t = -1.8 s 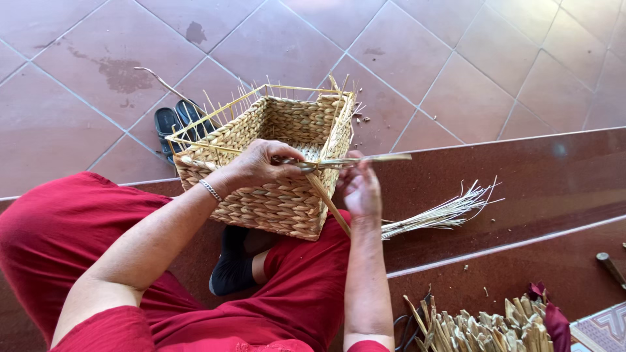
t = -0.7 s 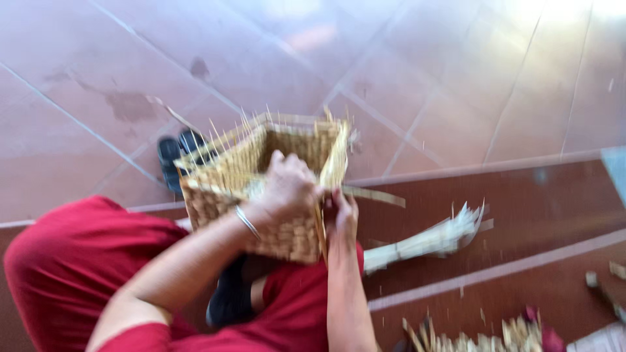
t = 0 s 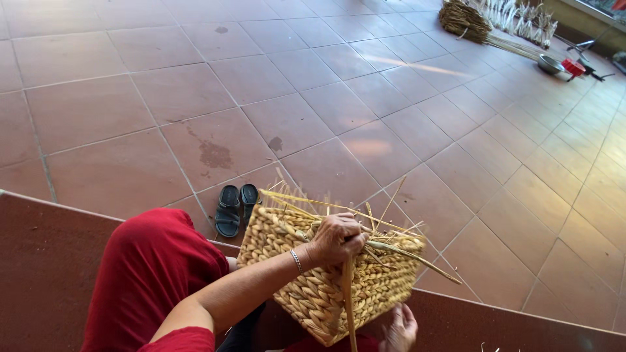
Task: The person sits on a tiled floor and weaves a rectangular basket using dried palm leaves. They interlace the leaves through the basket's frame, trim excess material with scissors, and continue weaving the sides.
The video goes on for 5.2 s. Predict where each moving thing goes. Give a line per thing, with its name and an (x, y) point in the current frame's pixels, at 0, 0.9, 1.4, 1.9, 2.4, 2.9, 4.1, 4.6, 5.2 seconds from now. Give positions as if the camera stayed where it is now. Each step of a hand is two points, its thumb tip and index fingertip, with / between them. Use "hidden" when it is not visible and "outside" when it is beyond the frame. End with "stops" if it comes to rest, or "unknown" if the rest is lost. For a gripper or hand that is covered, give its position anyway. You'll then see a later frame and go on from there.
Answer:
rectangular woven basket: (328, 269) (348, 269) (341, 292) (308, 274) (352, 306) stops
dried palm leaf strand: (349, 298) (279, 281) (280, 301) (294, 285) (288, 321) outside (399, 320) (382, 307) (370, 331)
left hand: (365, 236)/(349, 242) (301, 210)/(298, 214) (308, 228)/(304, 227) (319, 228)/(322, 224) (319, 234)/(324, 229) (292, 245)/(302, 239) (292, 274)/(285, 261) (277, 265)/(284, 257) (291, 255)/(291, 253)
right hand: (403, 292)/(406, 292) (407, 285)/(419, 287) (353, 292)/(363, 279) (315, 261)/(328, 247) (301, 303)/(317, 285) (274, 290)/(275, 296) (317, 255)/(327, 258) (300, 260)/(316, 268) (303, 271)/(316, 271)

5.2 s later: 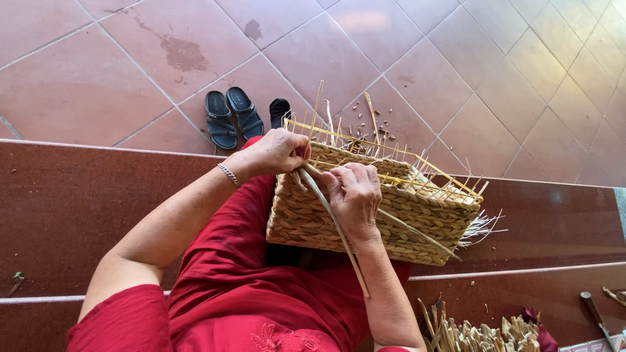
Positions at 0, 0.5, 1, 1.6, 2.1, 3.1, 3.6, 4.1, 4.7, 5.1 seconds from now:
rectangular woven basket: (372, 200) (373, 201) (369, 202) (366, 206) (372, 200) (366, 204) (330, 194) (334, 193) (371, 205) (373, 203)
dried palm leaf strand: (391, 217) (392, 216) (387, 218) (397, 226) (388, 231) (363, 237) (313, 212) (316, 212) (330, 198) hidden
dried palm leaf strand: hidden hidden hidden hidden hidden hidden hidden outside (412, 272) (381, 235)
left hand: (303, 160)/(303, 157) (302, 160)/(305, 145) (298, 174)/(313, 165) (306, 171)/(307, 161) (294, 183)/(304, 175) (306, 162)/(307, 159) (269, 144)/(271, 142) (269, 145)/(269, 138) (294, 166)/(301, 162) (292, 185)/(299, 177)
right hand: (324, 175)/(336, 173) (320, 176)/(319, 171) (308, 186)/(307, 181) (319, 165)/(321, 166) (314, 167)/(325, 173) (325, 189)/(338, 198) (431, 295)/(434, 296) (431, 293)/(434, 294) (350, 202)/(352, 198) (310, 175)/(316, 174)

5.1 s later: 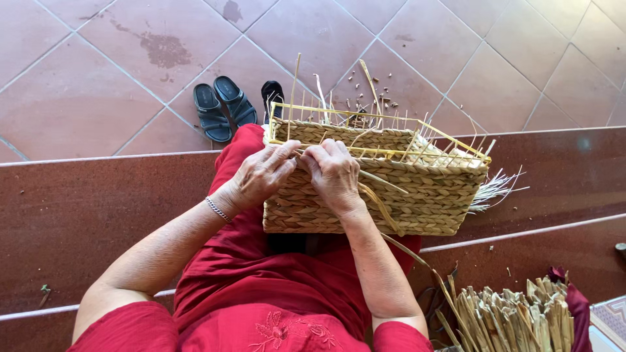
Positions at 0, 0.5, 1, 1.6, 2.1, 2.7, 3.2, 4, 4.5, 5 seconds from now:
dried palm leaf strand: (383, 210) (397, 228) (389, 221) (349, 158) (398, 199) (396, 183) (410, 205) (417, 206) (380, 199) (429, 195)
left hand: (285, 171)/(290, 161) (301, 148)/(309, 134) (289, 159)/(308, 147) (299, 169)/(307, 160) (314, 146)/(315, 131) (317, 147)/(332, 140) (333, 166)/(334, 145) (330, 148)/(324, 142) (334, 151)/(341, 140) (328, 167)/(348, 156)
right hand: (303, 157)/(309, 156) (345, 169)/(351, 164) (318, 177)/(326, 171) (325, 156)/(341, 153) (336, 162)/(346, 166) (335, 184)/(342, 173) (350, 156)/(353, 152) (358, 167)/(373, 178) (362, 182)/(379, 177) (363, 168)/(376, 164)

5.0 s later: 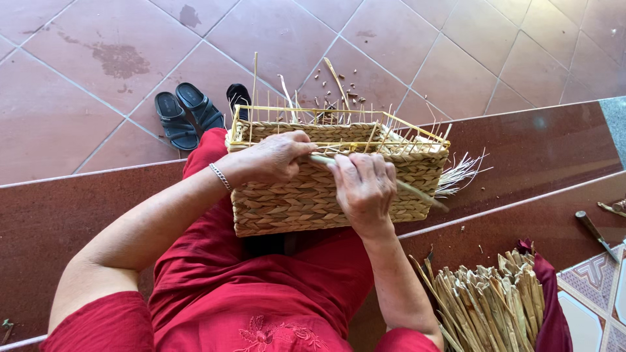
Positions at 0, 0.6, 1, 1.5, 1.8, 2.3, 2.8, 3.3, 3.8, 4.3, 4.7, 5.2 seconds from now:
dried palm leaf strand: (396, 183) (388, 157) (379, 182) (333, 172) (382, 192) (383, 190) (386, 183) (382, 184) (344, 178) (344, 174) (345, 168) (351, 165)
left hand: (298, 165)/(316, 152) (297, 166)/(302, 160) (307, 139)/(303, 131) (303, 146)/(311, 138) (312, 150)/(323, 141) (308, 159)/(326, 150) (322, 156)/(325, 138) (315, 167)/(320, 160) (308, 149)/(312, 143) (320, 146)/(322, 138) (323, 147)/(334, 145) (323, 170)/(336, 155)
right hand: (330, 162)/(341, 157) (316, 148)/(333, 149) (327, 158)/(335, 164) (320, 171)/(328, 163) (333, 165)/(335, 155) (333, 160)/(335, 151) (335, 147)/(340, 145) (333, 151)/(340, 149) (335, 162)/(338, 160) (350, 164)/(361, 163) (348, 176)/(351, 167) (350, 145)/(355, 145)

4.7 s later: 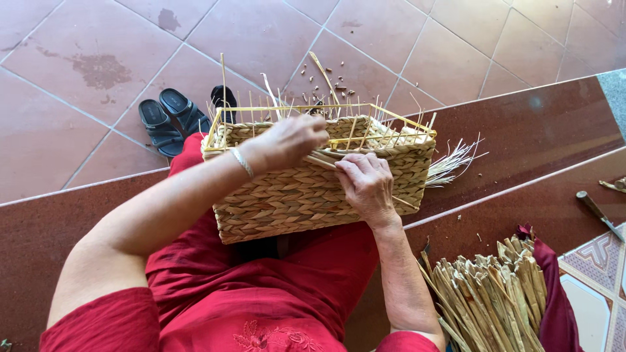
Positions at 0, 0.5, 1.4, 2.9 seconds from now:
left hand: (309, 144)/(321, 142) (310, 168)/(322, 152) (317, 143)/(311, 140) (337, 139)/(342, 127)
right hand: (335, 172)/(338, 163) (335, 141)/(341, 141) (335, 159)/(347, 170) (332, 160)/(335, 147)

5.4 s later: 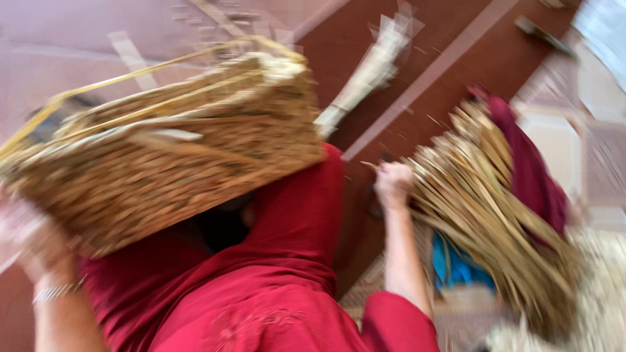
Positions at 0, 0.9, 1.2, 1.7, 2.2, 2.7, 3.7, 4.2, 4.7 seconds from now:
rectangular woven basket: hidden (186, 139) (185, 138) (186, 138) (187, 138) (184, 138) (185, 139) (200, 139) (202, 143)
dried palm leaf strand: (416, 200) (297, 124) (294, 123) (290, 124) (285, 121) (253, 102) (287, 133) (277, 133) (293, 124)
right hand: (379, 162)/(379, 163) (197, 122)/(196, 116) (199, 112)/(201, 109) (181, 122)/(192, 118) (193, 141)/(204, 124) (224, 138)/(211, 120) (196, 109)/(212, 89) (188, 117)/(191, 105) (183, 130)/(190, 110)

